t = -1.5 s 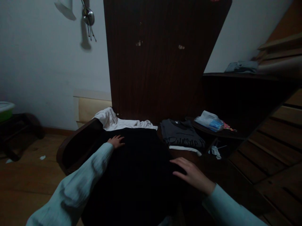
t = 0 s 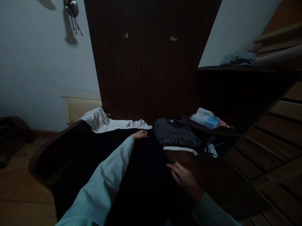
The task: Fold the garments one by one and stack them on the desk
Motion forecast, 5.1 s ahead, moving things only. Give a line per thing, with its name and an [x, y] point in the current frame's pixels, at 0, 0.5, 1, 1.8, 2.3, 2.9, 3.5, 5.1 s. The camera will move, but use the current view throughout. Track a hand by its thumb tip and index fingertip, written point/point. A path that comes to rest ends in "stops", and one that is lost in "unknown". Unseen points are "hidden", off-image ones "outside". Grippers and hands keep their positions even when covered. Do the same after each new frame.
black T-shirt: [128, 178] [129, 179] [125, 183] [126, 183] [127, 184] [122, 190] [127, 187] [123, 187]
left hand: [149, 137]/[148, 135] [155, 135]/[152, 133] [131, 144]/[130, 137] [144, 136]/[145, 133] [149, 136]/[152, 135] [143, 150]/[141, 142] [143, 149]/[141, 143] [89, 149]/[87, 145]
right hand: [173, 170]/[165, 166] [176, 173]/[168, 168] [172, 170]/[165, 167] [166, 171]/[159, 167] [168, 171]/[164, 167] [171, 172]/[173, 177] [177, 179]/[178, 176] [148, 137]/[147, 134]

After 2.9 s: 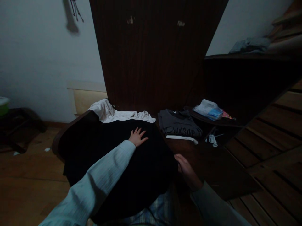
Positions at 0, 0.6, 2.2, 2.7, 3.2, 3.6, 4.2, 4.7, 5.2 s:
black T-shirt: [130, 169] [133, 168] [130, 168] [131, 165] [135, 163] [131, 163] stops
left hand: [147, 138]/[145, 132] [147, 137]/[145, 132] [98, 136]/[96, 133] [100, 128]/[96, 122] [111, 130]/[108, 118] [119, 139]/[116, 132] [107, 130]/[102, 125] [109, 132]/[106, 127] [107, 131]/[104, 126]
right hand: [173, 156]/[174, 161] [178, 162]/[179, 160] [151, 127]/[151, 124] [155, 121]/[155, 119] [153, 121]/[153, 114] [120, 145]/[118, 136] [120, 148]/[117, 142] [126, 139]/[121, 140] [118, 148]/[116, 143]

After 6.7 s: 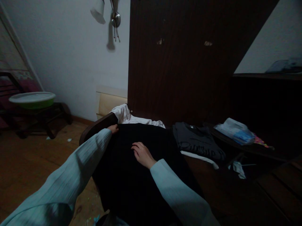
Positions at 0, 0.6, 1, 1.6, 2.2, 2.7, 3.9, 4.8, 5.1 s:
black T-shirt: [140, 173] [140, 174] [142, 175] [141, 174] [145, 169] [144, 174] [145, 171] [149, 174] [148, 172]
left hand: [119, 130]/[119, 129] [116, 131]/[117, 129] [118, 133]/[117, 128] [108, 141]/[105, 140] [127, 151]/[129, 149] [111, 164]/[112, 156] [104, 192]/[109, 182] [138, 197]/[142, 185] [131, 159]/[133, 151]
right hand: [135, 151]/[130, 150] [133, 151]/[130, 149] [131, 154]/[129, 147] [129, 156]/[126, 150] [132, 149]/[130, 148] [134, 143]/[130, 140] [134, 134]/[132, 132] [144, 142]/[143, 138] [144, 143]/[143, 139]

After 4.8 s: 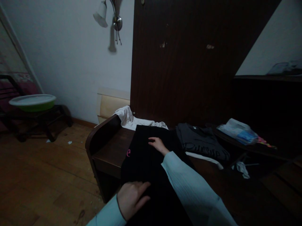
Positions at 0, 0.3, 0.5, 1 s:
left hand: [147, 197]/[151, 185] [138, 160]/[139, 151] [131, 159]/[137, 150] [125, 158]/[135, 151]
right hand: [149, 143]/[147, 139] [149, 143]/[147, 139] [149, 143]/[147, 139] [166, 138]/[165, 135]

